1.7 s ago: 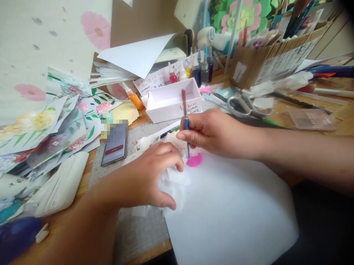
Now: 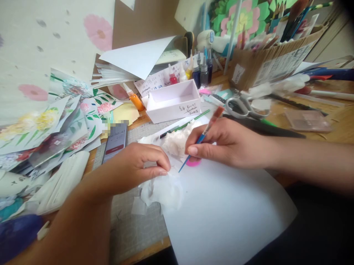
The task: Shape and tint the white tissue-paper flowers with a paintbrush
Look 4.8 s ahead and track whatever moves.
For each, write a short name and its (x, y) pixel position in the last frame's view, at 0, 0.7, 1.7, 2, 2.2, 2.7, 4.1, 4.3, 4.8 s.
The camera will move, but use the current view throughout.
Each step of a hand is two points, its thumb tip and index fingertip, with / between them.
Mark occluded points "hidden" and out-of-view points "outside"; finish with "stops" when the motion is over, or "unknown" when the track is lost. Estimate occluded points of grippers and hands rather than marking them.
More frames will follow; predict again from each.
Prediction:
blue-handled paintbrush: (201, 138) (196, 152) (199, 137) (189, 133) (190, 129) (176, 135) (203, 119) (201, 126) (196, 136)
small white tissue square: (173, 174) (172, 154) (184, 162) (183, 162) (184, 164) (183, 163) (187, 165) stops
left hand: (165, 171)/(167, 176) (172, 156)/(171, 146) (185, 157)/(184, 157) (184, 158)/(184, 159) (181, 158)/(181, 161) (181, 155)/(177, 161) (184, 162)/(185, 166) (183, 162)/(186, 166) (180, 163)/(183, 165)
right hand: (189, 153)/(193, 161) (187, 164)/(188, 169) (189, 150)/(193, 153) (184, 144)/(190, 148) (180, 141)/(188, 145) (176, 147)/(190, 150) (188, 134)/(198, 144) (187, 142)/(195, 149) (187, 151)/(191, 154)

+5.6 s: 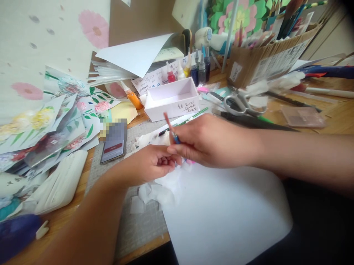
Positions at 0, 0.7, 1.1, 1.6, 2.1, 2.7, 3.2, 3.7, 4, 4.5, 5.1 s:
blue-handled paintbrush: (175, 138) (175, 139) (184, 129) (191, 123) (204, 108) (203, 137) (202, 148) (187, 157) (207, 123) (220, 114) (216, 150)
small white tissue square: hidden hidden hidden hidden hidden hidden hidden hidden (189, 197) (202, 168) (194, 166)
left hand: (172, 168)/(176, 169) (169, 171)/(182, 170) (168, 171)/(186, 166) (170, 170)/(176, 171) (187, 162)/(189, 164) (190, 156)/(187, 156) (190, 155)/(185, 156) (180, 168)/(177, 170) (183, 190)/(183, 194) (189, 165)/(189, 169) (187, 162)/(186, 163)
right hand: (173, 149)/(180, 152) (173, 151)/(184, 152) (178, 140)/(187, 145) (180, 138)/(188, 143) (190, 121)/(199, 131) (192, 153)/(198, 156) (192, 157)/(197, 158) (184, 166)/(189, 164) (194, 140)/(202, 146) (203, 134)/(208, 141) (204, 162)/(207, 161)

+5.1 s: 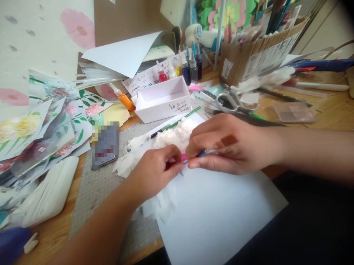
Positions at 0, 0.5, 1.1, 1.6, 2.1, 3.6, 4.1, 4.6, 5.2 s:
blue-handled paintbrush: (205, 152) (198, 157) (212, 117) (201, 133) (227, 130) (226, 118) (213, 137) (234, 105) (208, 121)
small white tissue square: hidden hidden hidden (189, 182) (189, 168) (181, 166) hidden hidden hidden
small white tissue square: hidden hidden hidden hidden hidden (155, 171) (173, 157) (181, 159) (180, 161)
left hand: (180, 164)/(179, 165) (176, 166)/(177, 170) (165, 188)/(171, 186) (183, 174)/(183, 178) (182, 162)/(182, 165) (161, 174)/(161, 178) (181, 161)/(180, 150) (189, 161)/(187, 149) (190, 163)/(185, 153)
right hand: (192, 166)/(196, 164) (184, 169)/(185, 165) (195, 136)/(206, 144) (191, 153)/(194, 155) (207, 148)/(213, 151) (207, 137)/(211, 143) (202, 155)/(201, 156) (214, 123)/(217, 132) (196, 146)/(201, 142)

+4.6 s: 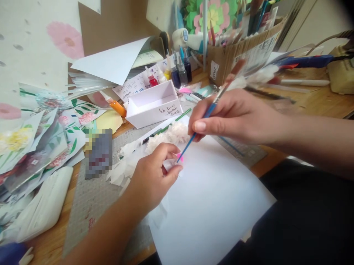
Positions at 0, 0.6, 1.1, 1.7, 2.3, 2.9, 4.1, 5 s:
blue-handled paintbrush: (209, 112) (189, 128) (193, 120) (194, 121) (191, 121) (193, 112) (217, 95) (211, 98)
small white tissue square: (171, 164) (170, 166) (170, 165) (168, 162) (178, 166) (181, 166) (185, 164) (185, 164)
left hand: (179, 165)/(177, 154) (181, 167)/(175, 157) (175, 165)/(175, 156) (173, 160)/(170, 152) (175, 166)/(174, 163) (173, 167)/(175, 168) (177, 164)/(183, 164) (176, 161)/(177, 160)
right hand: (192, 130)/(197, 138) (179, 152)/(184, 148) (180, 144)/(187, 140) (178, 156)/(186, 148) (183, 152)/(185, 144) (182, 150)/(187, 140) (190, 142)/(203, 128) (187, 145)/(197, 134)

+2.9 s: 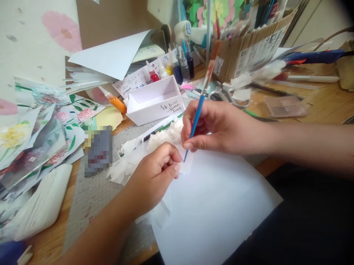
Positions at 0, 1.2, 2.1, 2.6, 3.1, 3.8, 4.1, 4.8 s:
blue-handled paintbrush: (200, 107) (227, 87) (220, 91) (202, 127) (202, 133) (215, 120) (208, 126) (202, 126)
small white tissue square: (184, 164) (188, 162) (188, 162) (182, 162) (182, 164) (174, 158) (172, 159) (173, 164)
left hand: (176, 165)/(178, 166) (180, 162)/(186, 162) (179, 159)/(180, 158) (180, 164)/(179, 164) (178, 165)/(179, 165) (170, 160)/(173, 156) (169, 162)/(173, 156) (164, 166)/(167, 169)
right hand: (187, 147)/(193, 137) (196, 139)/(211, 123) (193, 142)/(203, 130) (190, 156)/(193, 151) (190, 159)/(190, 155) (192, 153)/(193, 148) (187, 155)/(190, 150) (182, 153)/(183, 148)

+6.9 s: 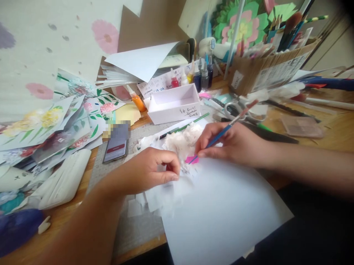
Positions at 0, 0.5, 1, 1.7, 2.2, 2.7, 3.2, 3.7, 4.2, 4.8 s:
blue-handled paintbrush: (222, 132) (245, 109) (219, 135) (228, 126) (221, 131) (223, 130) (230, 123) (216, 136) (228, 123) (221, 131)
small white tissue square: (178, 182) (196, 161) (194, 160) (187, 165) (187, 165) hidden hidden hidden hidden hidden
small white tissue square: hidden hidden hidden (166, 181) (170, 168) (187, 156) (192, 155) (187, 160) (186, 161) (184, 166)
left hand: (175, 175)/(175, 178) (187, 161)/(186, 163) (192, 162)/(188, 166) (172, 189)/(174, 185) (176, 172)/(175, 166) (183, 158)/(186, 148) (188, 161)/(187, 153) (186, 160)/(189, 155) (177, 158)/(184, 161) (167, 175)/(165, 179)
right hand: (199, 158)/(206, 152) (209, 139)/(220, 134) (202, 155)/(203, 153) (199, 151)/(203, 148) (200, 157)/(204, 153) (202, 155)/(204, 151) (202, 149)/(207, 145) (198, 156)/(198, 154) (199, 151)/(204, 147) (199, 158)/(202, 153)

